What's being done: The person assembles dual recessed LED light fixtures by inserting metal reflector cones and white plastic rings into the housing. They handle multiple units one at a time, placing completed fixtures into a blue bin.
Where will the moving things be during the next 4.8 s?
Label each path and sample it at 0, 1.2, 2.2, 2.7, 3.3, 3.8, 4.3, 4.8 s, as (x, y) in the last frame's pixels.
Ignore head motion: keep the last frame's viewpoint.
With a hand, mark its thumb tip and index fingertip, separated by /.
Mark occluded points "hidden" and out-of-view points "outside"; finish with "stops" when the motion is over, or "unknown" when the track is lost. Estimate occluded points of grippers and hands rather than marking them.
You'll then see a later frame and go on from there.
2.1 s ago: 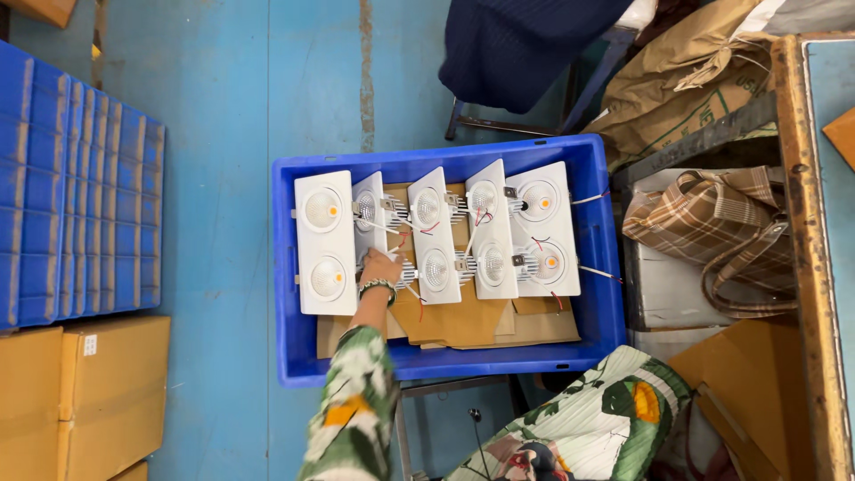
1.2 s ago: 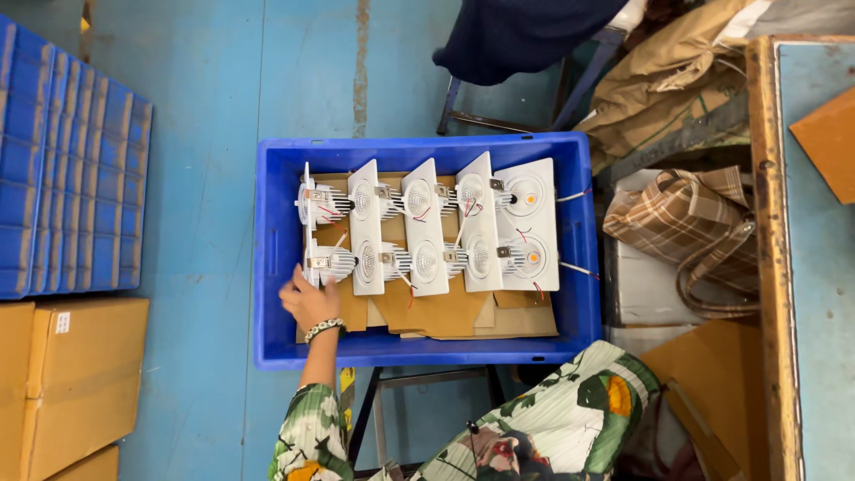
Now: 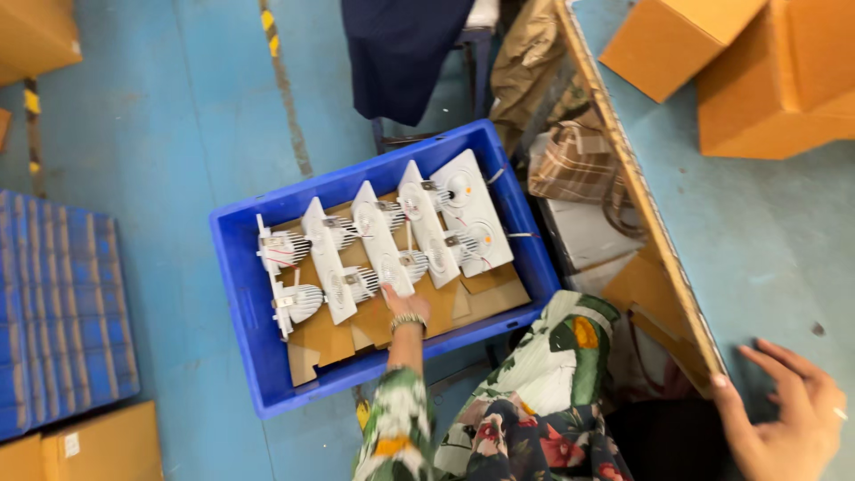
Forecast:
left hand: (368, 262)/(397, 273) (565, 329)/(563, 297) (596, 390)/(597, 368) outside (829, 471)/(816, 471) (798, 426)/(778, 430) (809, 440)/(789, 442) outside
right hand: (719, 382)/(745, 364) outside outside outside outside outside outside outside

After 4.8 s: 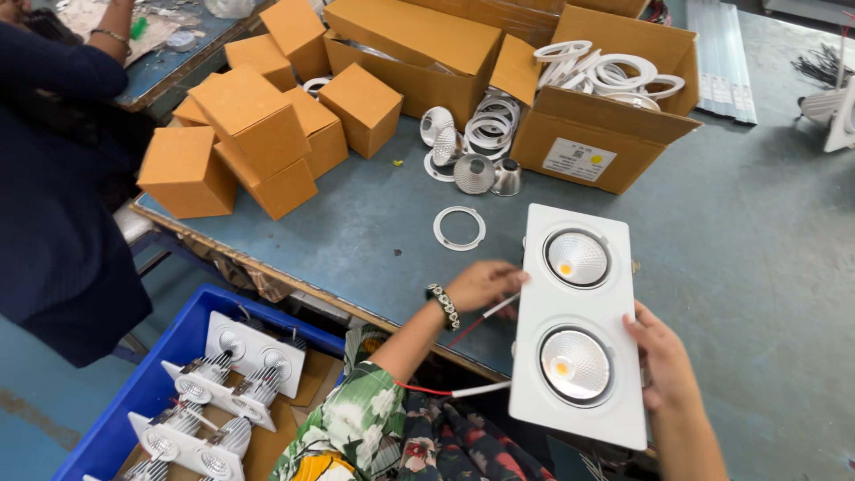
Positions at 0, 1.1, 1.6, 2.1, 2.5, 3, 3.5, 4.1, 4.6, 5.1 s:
white dual LED light fixture: (577, 321) (557, 341) (553, 340) (558, 354) (567, 351) (581, 349) (563, 354) (526, 335) (516, 324) (522, 329)
metal reflector cone: (437, 126) (437, 126) (437, 126) (437, 126) (437, 126) (428, 120) (442, 116) (608, 221) (652, 217) (707, 213)
metal reflector cone: (444, 147) (456, 161) (520, 190) (561, 208) (660, 227) (712, 235) stops
metal reflector cone: (474, 172) (474, 172) (529, 220) (590, 233) (693, 231) (715, 149) stops
metal reflector cone: (506, 176) (506, 176) (530, 183) (552, 190) (628, 212) (637, 219) (637, 219) (637, 219) (699, 192) (697, 188)
left hand: (519, 273)/(519, 278) (473, 173)/(465, 164) (520, 218)/(535, 173) (562, 227)/(573, 180) (629, 238)/(640, 185) (448, 123)/(405, 81) (468, 120)/(433, 92) (594, 249)/(622, 205) (669, 226)/(710, 183) (584, 218)/(603, 194)
right hand: (623, 321)/(610, 301) (598, 376)/(580, 353) (597, 383)/(580, 356) (601, 406)/(581, 374) (615, 402)/(594, 363) (620, 387)/(606, 352) (612, 415)/(592, 375) (567, 399)/(555, 361) (546, 398)/(538, 350) (563, 392)/(546, 357)

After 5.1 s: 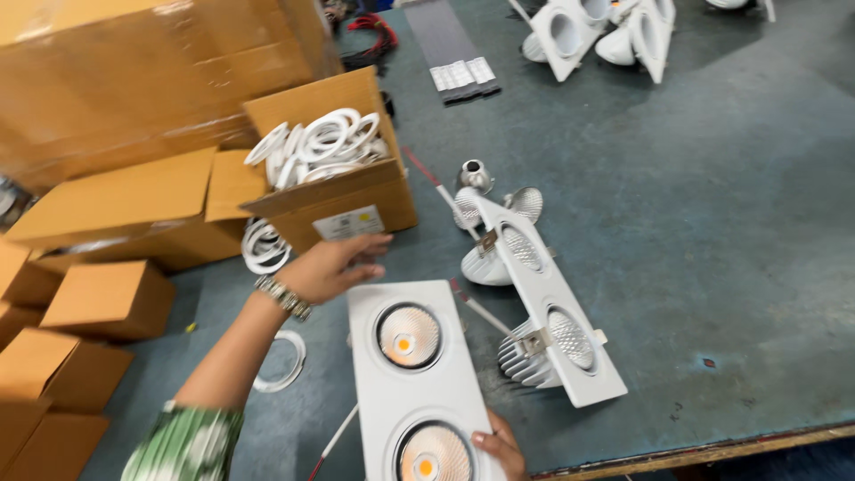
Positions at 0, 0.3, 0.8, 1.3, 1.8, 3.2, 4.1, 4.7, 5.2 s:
white dual LED light fixture: (418, 391) (395, 380) (342, 367) (369, 367) (376, 374) (340, 347) (391, 353) (392, 359) (403, 349)
left hand: (382, 274)/(391, 238) (315, 386)/(315, 336) (307, 397)/(295, 362) (349, 387)/(337, 365) (354, 390)/(347, 369) (307, 363)/(298, 333) (351, 359)/(336, 323) (349, 360)/(335, 324) (281, 361)/(275, 335)
right hand: (480, 432)/(458, 398) (446, 415)/(427, 382) (468, 217)/(471, 217) (359, 89)/(372, 79) (367, 104)/(371, 81) (423, 327)/(415, 289) (409, 261)/(403, 241) (406, 235)/(394, 251) (423, 331)/(430, 293)

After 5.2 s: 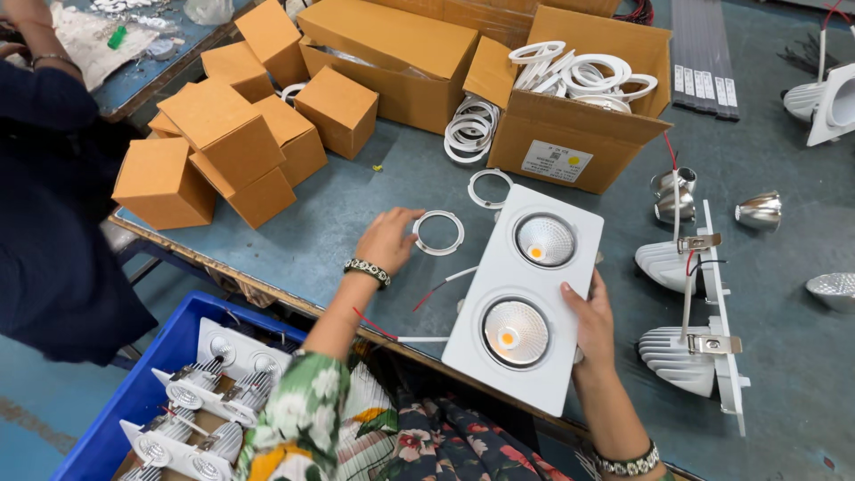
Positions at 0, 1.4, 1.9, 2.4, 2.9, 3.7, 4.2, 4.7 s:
white plastic ring: (438, 232) (414, 246) (519, 332) (512, 333) (510, 331) (509, 334) (516, 330) (516, 330)
left hand: (422, 239)/(428, 216) (422, 267)/(403, 220) (501, 376)/(525, 287) (502, 377)/(507, 292) (501, 378)/(510, 293) (505, 385)/(520, 295) (398, 317)/(388, 290) (454, 339)/(455, 319)
right hand: (562, 287)/(576, 261) (554, 327)/(542, 315) (545, 326)/(534, 311) (545, 325)/(531, 309) (545, 327)/(530, 310) (548, 325)/(531, 309) (564, 326)/(575, 302) (487, 352)/(521, 254)

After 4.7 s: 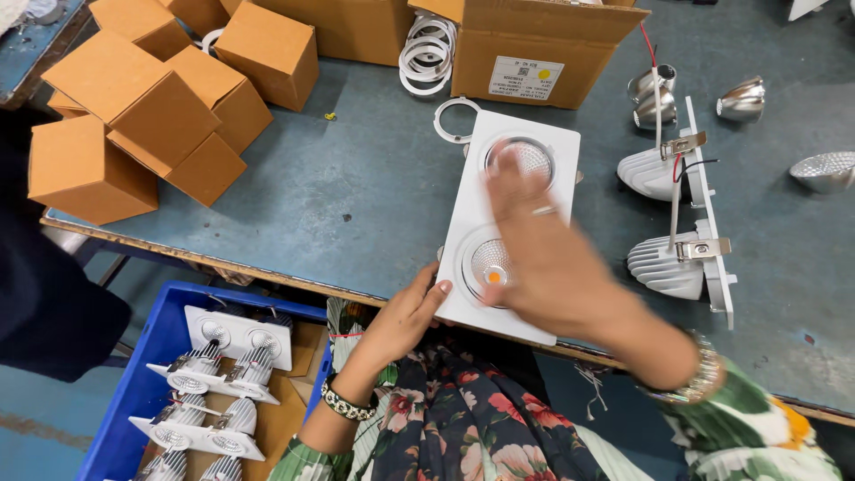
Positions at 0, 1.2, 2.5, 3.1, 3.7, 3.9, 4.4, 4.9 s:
white dual LED light fixture: (508, 224) (508, 230) (505, 225) (474, 225) (466, 222) stops
white plastic ring: (458, 120) (458, 120) (393, 185) (512, 172) (504, 171) (510, 175) stops
left hand: (442, 285)/(440, 264) (403, 176)/(394, 155) (363, 195)/(411, 158) (495, 209)/(486, 130) (504, 205)/(507, 131) (508, 206)/(509, 132) (511, 203)/(512, 131) (506, 210)/(515, 139)
right hand: (475, 292)/(496, 185) (564, 249)/(565, 229) (546, 259)/(527, 250) (487, 272)/(478, 252) (573, 220)/(540, 217) (569, 168)/(561, 157) (553, 158)/(561, 151) (552, 160)/(555, 154)

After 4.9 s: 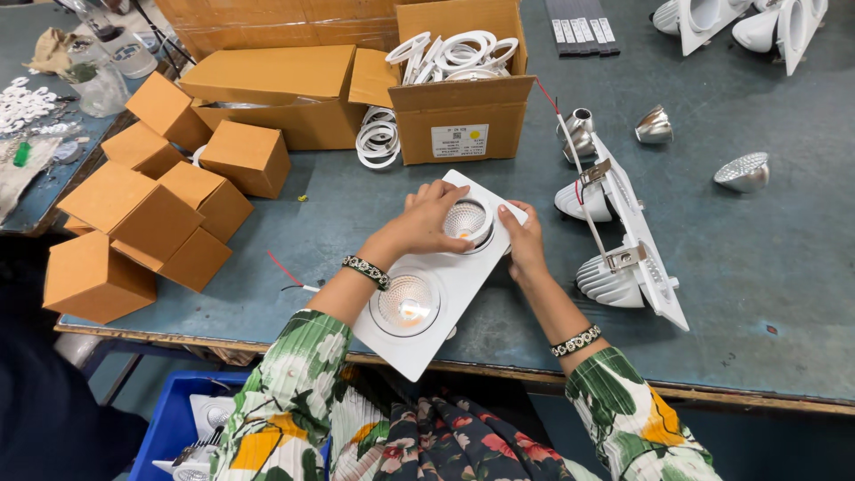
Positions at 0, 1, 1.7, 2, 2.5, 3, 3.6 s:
left hand: (467, 253)/(465, 190) (423, 239)/(404, 194) (400, 257)/(395, 262) (397, 259)/(395, 262) (398, 258)/(397, 262) (395, 257)/(384, 232) (410, 254)/(397, 236)
right hand: (501, 203)/(505, 197) (502, 208)/(508, 201) (414, 231)/(438, 175) (419, 206)/(446, 143) (418, 205)/(448, 131) (480, 214)/(505, 172) (486, 262)/(465, 253)

